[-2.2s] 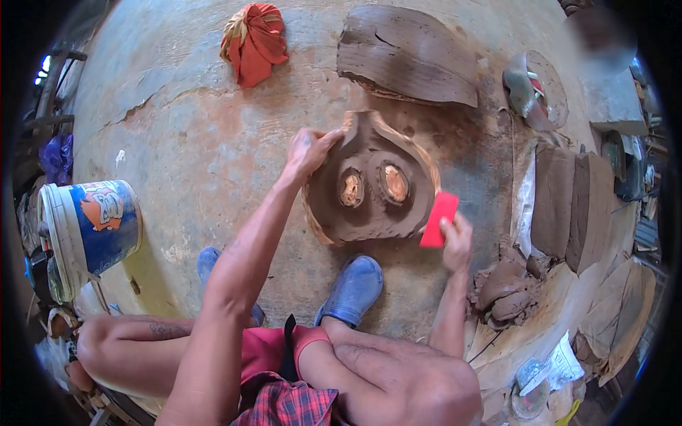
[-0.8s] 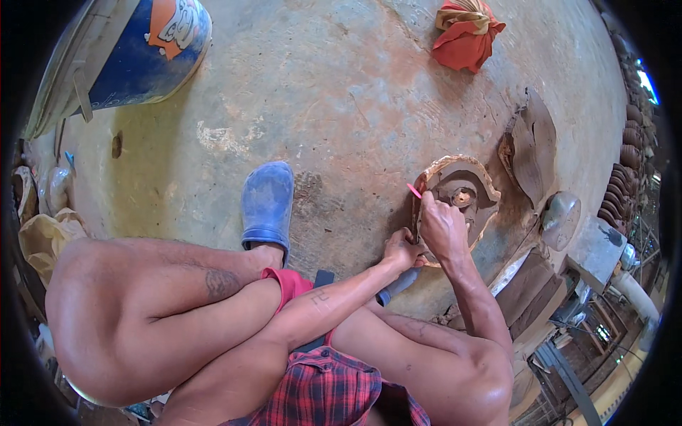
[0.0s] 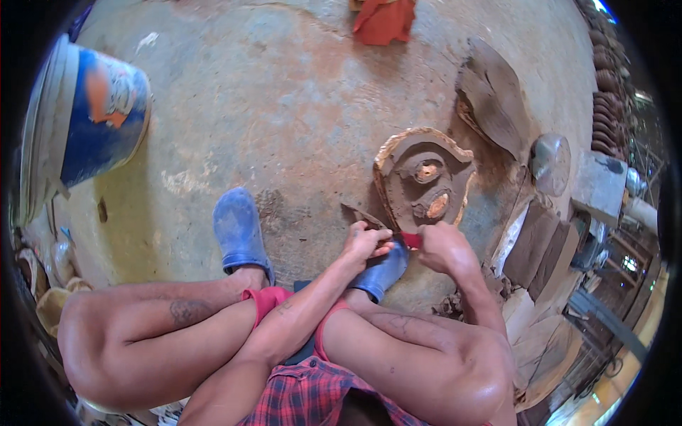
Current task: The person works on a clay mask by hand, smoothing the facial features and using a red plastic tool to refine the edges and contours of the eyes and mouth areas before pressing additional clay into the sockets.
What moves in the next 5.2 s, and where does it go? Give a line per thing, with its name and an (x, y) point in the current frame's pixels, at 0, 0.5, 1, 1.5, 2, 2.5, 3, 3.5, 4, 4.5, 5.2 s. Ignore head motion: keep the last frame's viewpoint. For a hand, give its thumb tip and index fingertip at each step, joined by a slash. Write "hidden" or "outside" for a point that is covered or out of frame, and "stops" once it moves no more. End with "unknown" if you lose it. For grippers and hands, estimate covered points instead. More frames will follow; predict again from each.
clay-lined mold with two oval holes: (424, 186) (424, 186) (424, 186) (416, 187) (393, 170) (401, 179) (393, 172) (390, 170) (404, 180) (431, 178) (479, 196)
red plastic scraper: (411, 240) (461, 240) stops
thin clay trimming: (365, 218) (416, 271) hidden hidden hidden hidden hidden hidden hidden hidden hidden
left hand: (388, 231)/(383, 229) (403, 289)/(406, 273) (445, 238)/(450, 222) (404, 140)/(395, 116) (367, 147)/(345, 127) (349, 160)/(342, 157) (344, 154)/(343, 154) (350, 149)/(338, 146) (348, 157)/(346, 155) (369, 154)/(357, 144) (478, 186)/(484, 188)
right hand: (425, 248)/(427, 241) (438, 257)/(441, 238) (464, 265)/(469, 257) (485, 312)/(494, 321) (484, 330)/(491, 336) (482, 309)/(491, 310) (505, 313)/(510, 316) (500, 320)/(504, 322) (477, 323)/(479, 325) (506, 326)/(504, 330) (492, 246)/(504, 199)

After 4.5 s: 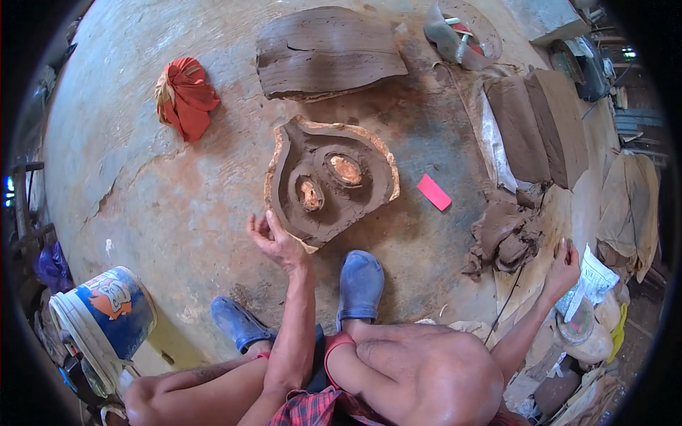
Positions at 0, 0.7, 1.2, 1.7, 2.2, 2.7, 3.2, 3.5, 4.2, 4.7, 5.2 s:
clay-lined mold with two oval holes: (329, 181) (314, 193) (314, 193) (314, 193) (314, 193) (314, 193) (330, 177) (337, 181) (334, 185) stops
small clay coil: hidden hidden hidden hidden hidden (332, 184) (343, 225) (352, 220) (362, 214) (365, 210) (367, 205)
left hand: (264, 212)/(258, 208) (343, 163)/(377, 144) (339, 194)/(368, 116) (313, 163)/(354, 76) (274, 148)/(332, 87) (247, 162)/(262, 123) (267, 201)/(274, 189) (276, 210)/(284, 198) (285, 227)/(285, 215) stops
right hand: (556, 240)/(560, 243) (357, 237)/(361, 157) (406, 201)/(409, 117) (392, 181)/(415, 87) (300, 147)/(348, 84) (342, 203)/(338, 171) (349, 234)/(332, 223) (367, 222)/(365, 200) (349, 223)/(372, 220) (357, 214)/(375, 219) (363, 201)/(383, 205)

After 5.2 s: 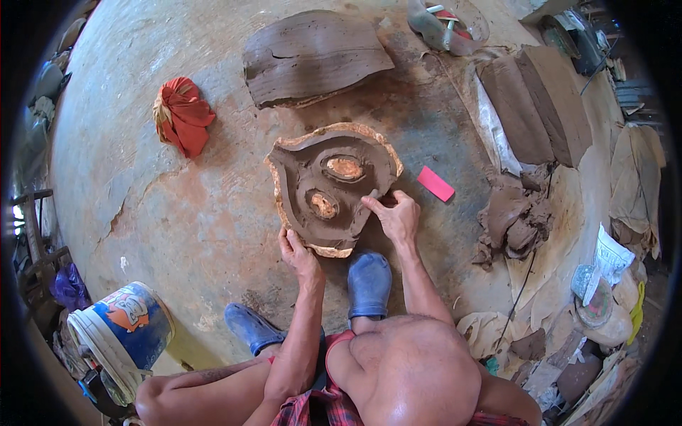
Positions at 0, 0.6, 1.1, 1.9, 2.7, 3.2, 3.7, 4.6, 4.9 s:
left hand: (289, 231)/(288, 220) (289, 230)/(287, 220) (290, 230)/(290, 220) (294, 230)/(295, 223) (293, 230)/(295, 221) (309, 236)/(309, 226) (313, 238)/(314, 228) (317, 234)/(318, 223) (320, 235)/(318, 225)
right hand: (364, 199)/(385, 201) (373, 188)/(394, 191) (377, 173)/(400, 191) (388, 229)/(377, 181) (375, 258)/(353, 215) (369, 265)/(374, 219) (331, 267)/(341, 226) (337, 160)/(336, 168) (319, 210)/(320, 186)

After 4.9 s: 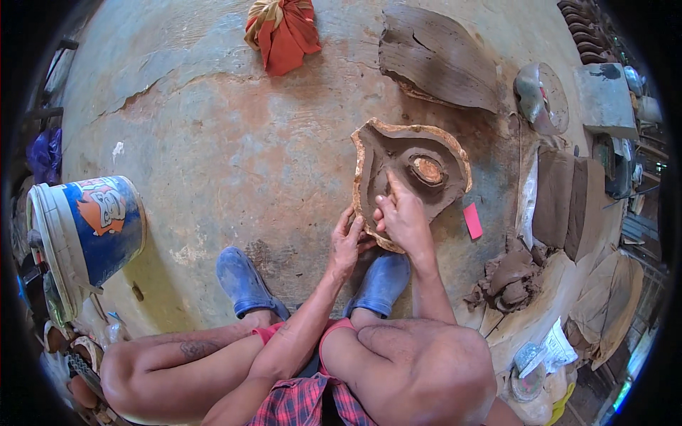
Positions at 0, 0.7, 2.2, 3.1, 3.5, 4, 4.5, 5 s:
left hand: (361, 217)/(358, 205) (359, 218)/(361, 205) (336, 190)/(337, 180) (339, 185)/(338, 176) (342, 181)/(343, 172) (334, 156)/(334, 149) (340, 145)/(339, 139) (337, 144)/(336, 139)
right hand: (385, 196)/(391, 174) (377, 249)/(387, 202) (450, 229)/(434, 202) (440, 203)/(482, 182) (449, 184)/(480, 147) (452, 157)/(425, 140) (465, 186)/(433, 167) (443, 243)/(433, 205)

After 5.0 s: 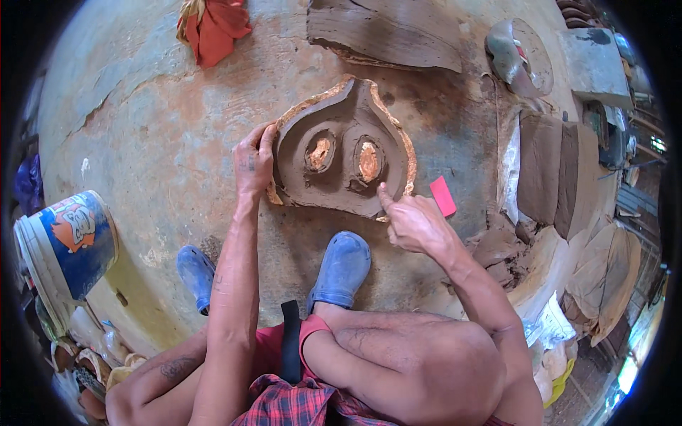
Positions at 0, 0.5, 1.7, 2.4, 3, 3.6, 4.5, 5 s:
clay-lined mold with two oval holes: (343, 153) (344, 153) (340, 156) (337, 157) (165, 129) stops
wide clay slab with backing mold: (384, 32) (384, 32) (384, 32) (384, 32) (384, 32) (383, 23) (349, 161) (355, 160)
left hand: (270, 128)/(272, 122) (267, 140)/(269, 133) (197, 140)/(203, 122) (285, 176)/(277, 157) (112, 148)/(108, 151) (329, 19)/(322, 19) (288, 103)/(301, 110) (315, 133)/(321, 100)
right hand: (401, 224)/(388, 181) (393, 212)/(396, 211) (544, 271)/(564, 269) (408, 157)/(413, 148) (280, 104)/(285, 84) (446, 41)/(465, 49) (436, 143)/(422, 141) (417, 148)/(440, 128)

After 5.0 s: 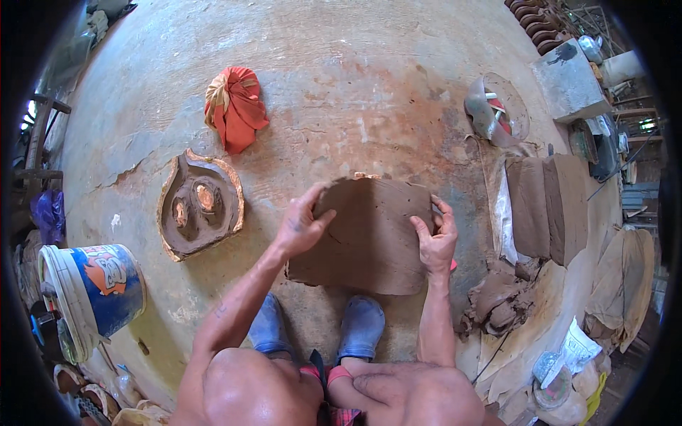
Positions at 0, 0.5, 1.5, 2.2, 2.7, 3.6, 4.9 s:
left hand: (328, 214)/(330, 186) (327, 221)/(328, 204) (314, 243)/(303, 206) (318, 241)/(301, 208) (329, 246)/(307, 211) (315, 240)/(304, 210) (274, 238)/(291, 248)
right hand: (412, 218)/(430, 197) (403, 214)/(411, 197) (408, 219)/(417, 199) (407, 230)/(434, 191) (349, 231)/(356, 180) (329, 241)/(341, 206) (275, 230)/(316, 172)

